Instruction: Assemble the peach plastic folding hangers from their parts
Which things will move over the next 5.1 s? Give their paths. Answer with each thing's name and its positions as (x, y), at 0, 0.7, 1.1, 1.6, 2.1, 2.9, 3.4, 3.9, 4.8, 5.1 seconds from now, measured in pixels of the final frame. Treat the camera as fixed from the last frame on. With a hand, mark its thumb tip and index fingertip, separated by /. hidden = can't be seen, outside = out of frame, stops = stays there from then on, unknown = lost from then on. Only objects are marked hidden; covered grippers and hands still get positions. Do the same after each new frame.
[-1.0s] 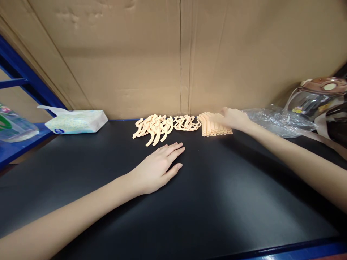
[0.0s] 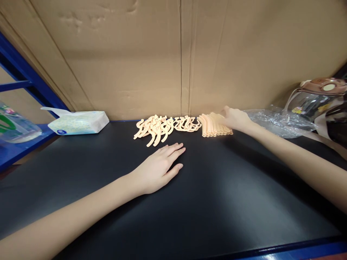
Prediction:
long peach hanger arm: hidden (199, 154) (196, 163) (195, 168) (195, 169) (196, 172) (201, 174) stops
long peach hanger arm: hidden (198, 150) (194, 158) (193, 164) (194, 164) (194, 168) (197, 168) stops
peach hanger hook: hidden hidden hidden hidden hidden hidden hidden hidden (182, 121) (194, 142)
left hand: (182, 165)/(186, 150) (185, 163)/(181, 138) (183, 165)/(180, 163) (181, 171)/(179, 169) (184, 171)/(184, 167) (187, 177)/(186, 161) (173, 153)/(173, 140) (172, 152)/(171, 140) unknown

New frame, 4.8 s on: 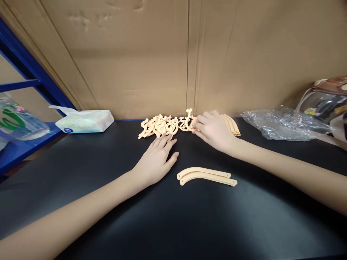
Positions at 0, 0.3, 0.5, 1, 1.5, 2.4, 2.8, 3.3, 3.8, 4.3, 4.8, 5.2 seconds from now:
peach hanger hook: (188, 121) (201, 143) (207, 150) (209, 154) stops
short notched peach hanger piece: hidden hidden hidden hidden hidden hidden hidden hidden (156, 133) (160, 140) (180, 140) (186, 153)
right hand: (194, 129)/(196, 130) (208, 151)/(210, 152) (213, 161)/(215, 161) (215, 164)/(217, 163) (216, 165)/(218, 164) (217, 165)/(211, 151) (221, 166)/(213, 147) stops

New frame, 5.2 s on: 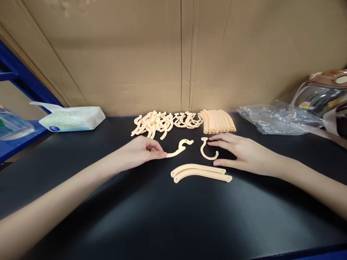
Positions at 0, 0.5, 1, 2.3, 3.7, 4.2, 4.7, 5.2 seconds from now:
short notched peach hanger piece: hidden hidden hidden (152, 127) (188, 154) (181, 155) (182, 156) (181, 153)
left hand: (168, 155)/(164, 159) (166, 155)/(163, 159) (165, 156)/(162, 160) (157, 134)/(154, 142) (174, 151)/(167, 159) (168, 152)/(152, 161) (167, 156)/(158, 163) (176, 158)/(177, 155)
right hand: (215, 163)/(208, 145) (215, 163)/(208, 145) (215, 163)/(208, 146) (215, 162)/(207, 145) (216, 151)/(212, 145) (217, 149)/(212, 144) (209, 170)/(197, 153) (206, 173)/(195, 152)

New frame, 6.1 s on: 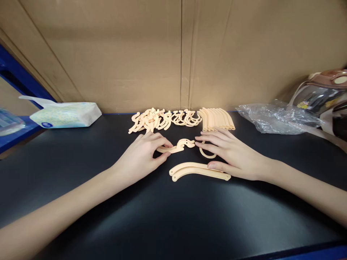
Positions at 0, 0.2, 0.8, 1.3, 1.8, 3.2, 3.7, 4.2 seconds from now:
peach hanger hook: (202, 152) (202, 152) (202, 152) (202, 152) (201, 150) (206, 141) (210, 132) (211, 133)
left hand: (170, 152)/(172, 150) (169, 151)/(171, 149) (172, 153)/(182, 147) (172, 152)/(182, 147) (172, 153)/(181, 148) (171, 148)/(177, 146) (170, 152)/(177, 154) (180, 175)/(178, 174)
right hand: (206, 167)/(195, 147) (208, 168)/(196, 149) (206, 171)/(195, 149) (205, 171)/(194, 148) (211, 154)/(199, 141) (216, 140)/(216, 142) (211, 142)/(213, 147) (211, 142)/(214, 144)

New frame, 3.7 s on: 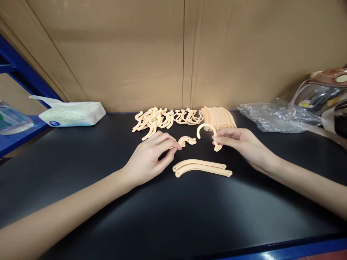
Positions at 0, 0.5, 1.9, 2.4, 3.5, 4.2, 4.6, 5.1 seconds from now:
long peach hanger arm: (203, 168) (204, 168) (188, 174) (159, 153) (180, 152) (179, 154) stops
peach hanger hook: (212, 129) (213, 130) (215, 136) (215, 136) (207, 132) stops
left hand: (174, 149)/(180, 151) (183, 170)/(182, 170) (177, 148)/(180, 148) (170, 136)/(176, 141) (188, 154)/(178, 161) (186, 156)/(187, 156) (187, 158)/(187, 156) (188, 158)/(189, 154)
right hand: (213, 139)/(215, 144) (213, 140)/(216, 142) (213, 150)/(203, 125) (212, 151)/(204, 122) (203, 140)/(201, 139) (202, 140)/(201, 141) (202, 140)/(199, 140) (201, 142)/(198, 142)

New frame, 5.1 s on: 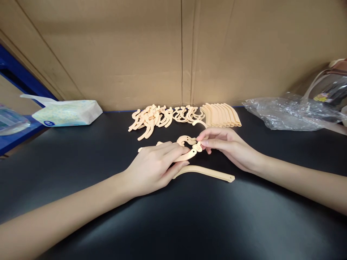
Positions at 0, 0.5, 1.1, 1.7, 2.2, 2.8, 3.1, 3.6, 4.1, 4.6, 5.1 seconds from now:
long peach hanger arm: (179, 157) (178, 156) (176, 156) (176, 156) (177, 157) (179, 158) (180, 159) (181, 158) (174, 151) (164, 142) (162, 137)
long peach hanger arm: (205, 170) (205, 170) (205, 170) (205, 170) (205, 170) (205, 170) (205, 170) (205, 170) (205, 170) (203, 170) (200, 159)
peach hanger hook: (206, 130) (205, 131) (203, 131) (202, 131) (200, 131) (201, 133) (203, 132) (203, 133) (204, 132) (205, 122) (208, 117)
left hand: (185, 161)/(187, 156) (184, 160)/(186, 155) (183, 160)/(186, 152) (183, 160)/(186, 155) (183, 160)/(187, 157) (185, 161)/(192, 155) (185, 161)/(192, 155) (186, 161)/(189, 156) (182, 154)/(187, 148) (182, 145)/(191, 136) (181, 141)/(189, 133)
right hand: (201, 143)/(198, 143) (199, 145)/(199, 145) (198, 147)/(195, 143) (197, 145)/(193, 145) (197, 145)/(193, 145) (196, 148)/(194, 151) (196, 149)/(196, 153) (196, 147)/(195, 151) (196, 145)/(192, 144) (193, 181)/(191, 166) (196, 162)/(194, 162)

